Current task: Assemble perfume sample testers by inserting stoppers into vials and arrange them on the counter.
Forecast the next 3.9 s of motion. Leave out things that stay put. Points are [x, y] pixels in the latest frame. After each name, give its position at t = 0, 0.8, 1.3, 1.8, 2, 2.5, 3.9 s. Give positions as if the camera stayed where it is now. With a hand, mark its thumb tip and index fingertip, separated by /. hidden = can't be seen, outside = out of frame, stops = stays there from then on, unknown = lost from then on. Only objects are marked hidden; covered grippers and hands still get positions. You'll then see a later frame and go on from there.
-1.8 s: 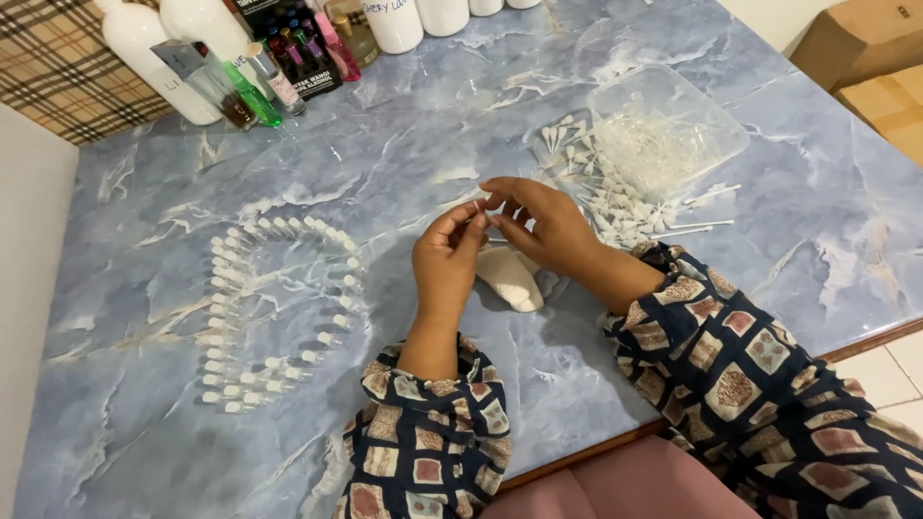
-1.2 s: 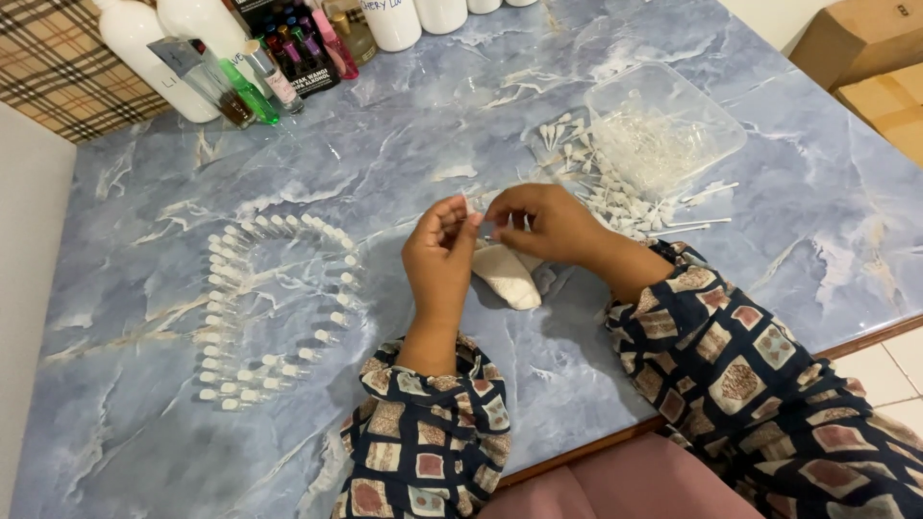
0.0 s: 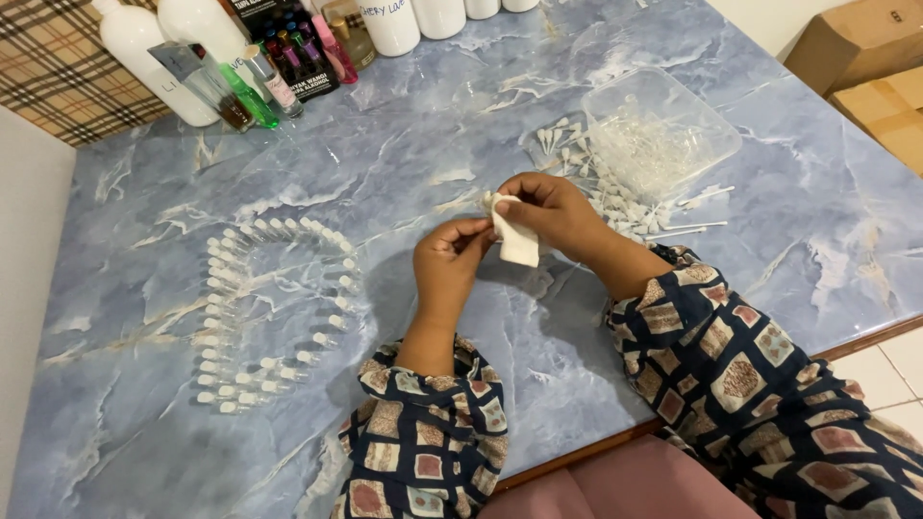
white cloth: [515, 234] [516, 231] [518, 232] [516, 245] [507, 284] stops
thin white stick: [492, 241] [492, 241] [492, 241] [492, 241] [492, 240] [494, 240] [480, 221]
small clear vial: [490, 211] [496, 208] [486, 210] [472, 207] [463, 212] [455, 212] [462, 216]
left hand: [495, 228]/[488, 217] [502, 229]/[499, 218] [486, 221]/[478, 202] [474, 214]/[467, 191] [463, 214]/[457, 196] [451, 213]/[450, 204] [463, 216]/[460, 206]
right hand: [493, 213]/[490, 208] [502, 205]/[504, 201] [500, 204]/[503, 200] [500, 222]/[502, 214] [489, 271]/[482, 254] [513, 244]/[512, 236] [491, 223]/[494, 221]

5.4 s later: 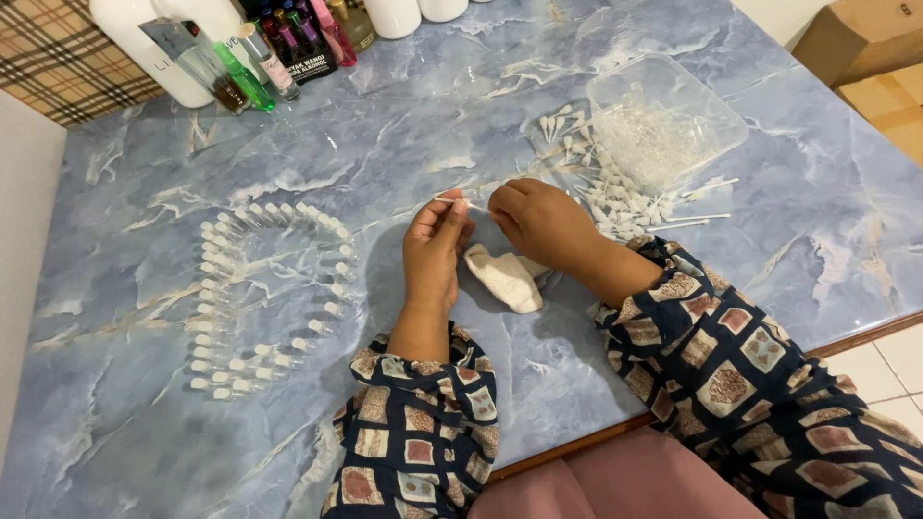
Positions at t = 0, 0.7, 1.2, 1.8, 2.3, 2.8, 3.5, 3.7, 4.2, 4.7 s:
thin white stick: [482, 209] [485, 208] [484, 208] [502, 239] stops
small clear vial: [461, 203] [466, 204] [466, 205] [461, 202] [475, 204] [477, 185] [489, 203] stops
left hand: [463, 201]/[459, 192] [467, 203]/[464, 198] [467, 205]/[463, 195] [456, 201]/[456, 193] [478, 201]/[475, 191] [476, 202]/[467, 176] [495, 211]/[489, 197] [494, 210]/[488, 200] [491, 211]/[487, 203] [482, 191]/[491, 182]
right hand: [496, 214]/[499, 213] [497, 214]/[499, 210] [499, 214]/[502, 212] [505, 234]/[500, 220] [485, 212]/[484, 200] [502, 177]/[496, 168] [498, 192]/[493, 185] [495, 194]/[489, 197] [494, 196]/[490, 196] [494, 211]/[490, 164]

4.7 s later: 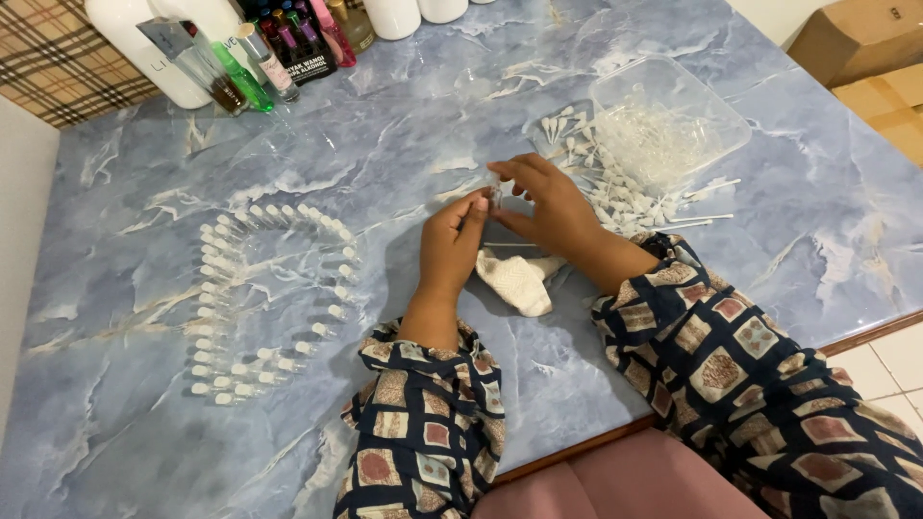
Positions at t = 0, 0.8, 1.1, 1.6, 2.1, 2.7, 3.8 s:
small clear vial: [495, 200] [484, 187] [478, 188] [499, 194] [488, 200] [496, 200] [479, 189]
left hand: [484, 195]/[493, 186] [482, 201]/[474, 188] [475, 201]/[461, 183] [497, 206]/[494, 195] [496, 212]/[473, 171] [486, 206]/[486, 171] [477, 201]/[452, 176]
right hand: [496, 215]/[492, 168] [502, 202]/[495, 161] [503, 204]/[494, 164] [497, 209]/[492, 164] [490, 209]/[478, 178] [491, 213]/[486, 172] [498, 196]/[490, 182]

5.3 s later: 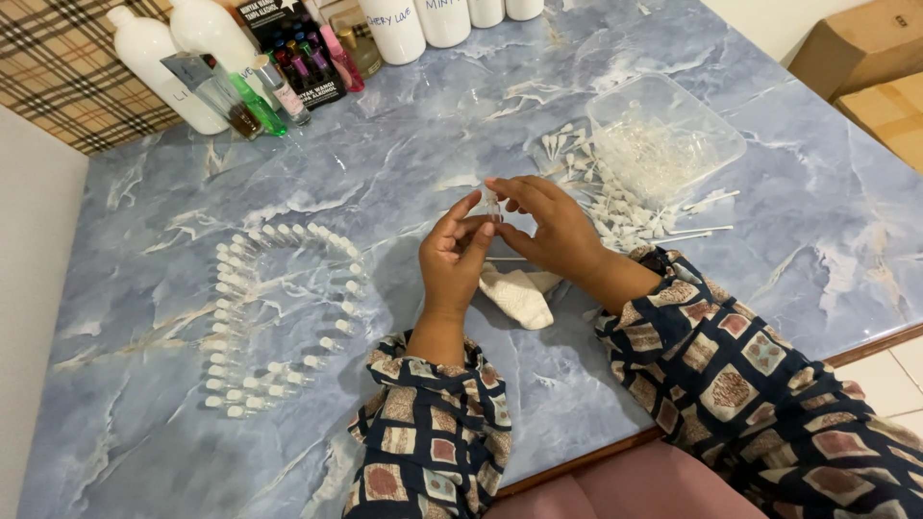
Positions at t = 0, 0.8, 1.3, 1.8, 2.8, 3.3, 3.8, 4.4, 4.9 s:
small clear vial: [495, 209] [489, 211] [489, 205] [491, 206] [495, 204] [459, 209] [239, 266] [226, 292] hidden
left hand: [492, 225]/[474, 189] [502, 223]/[478, 201] [489, 216]/[470, 196] [489, 217]/[475, 191] [488, 214]/[481, 195] [467, 222]/[453, 197] [257, 281]/[230, 256] [209, 313]/[214, 301] [213, 313]/[232, 301]
right hand: [498, 223]/[488, 184] [496, 219]/[489, 186] [509, 199]/[497, 176] [498, 215]/[492, 173] [500, 218]/[494, 175] [476, 211]/[463, 183] [252, 268]/[235, 244] [244, 291]/[236, 279] [247, 296]/[238, 290]

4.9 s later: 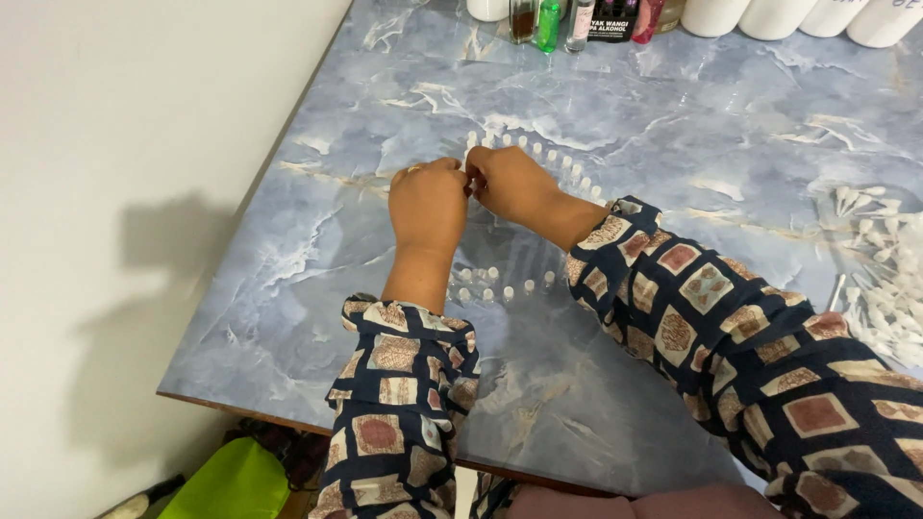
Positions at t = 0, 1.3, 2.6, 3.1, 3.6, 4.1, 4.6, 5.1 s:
left hand: [446, 189]/[462, 187] [467, 177]/[476, 179] [731, 296]/[740, 291] [733, 298]/[745, 293] outside outside outside outside
right hand: [480, 189]/[475, 179] [493, 172]/[490, 159] [714, 300]/[710, 273] [717, 299]/[710, 272] [886, 258]/[903, 206] outside outside outside

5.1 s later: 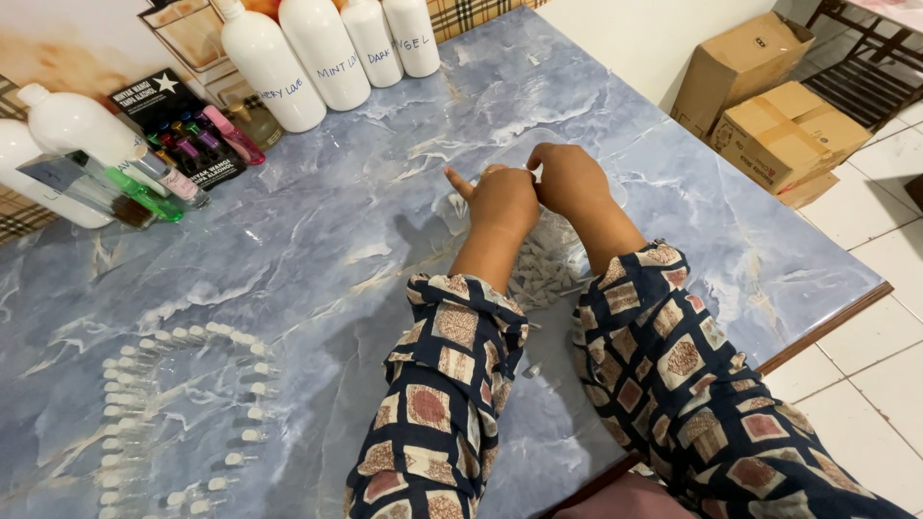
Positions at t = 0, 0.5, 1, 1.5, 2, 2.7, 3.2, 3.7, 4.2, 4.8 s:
clear plastic stopper: hidden [521, 156] [444, 221] [386, 270] stops
left hand: [521, 197]/[527, 196] [526, 184]/[518, 155] [448, 228]/[443, 203] [377, 274]/[367, 255] [386, 276]/[374, 257] [391, 281]/[385, 253] [397, 283]/[377, 256] [386, 281]/[356, 261] [390, 283]/[379, 262] [389, 282]/[374, 263]
right hand: [537, 187]/[535, 169] [522, 161]/[527, 148] [448, 219]/[450, 203] [393, 273]/[395, 262] [397, 275]/[395, 264] [400, 286]/[387, 257] [399, 288]/[386, 259] [407, 279]/[397, 266] [398, 283]/[387, 264] [398, 287]/[387, 254]

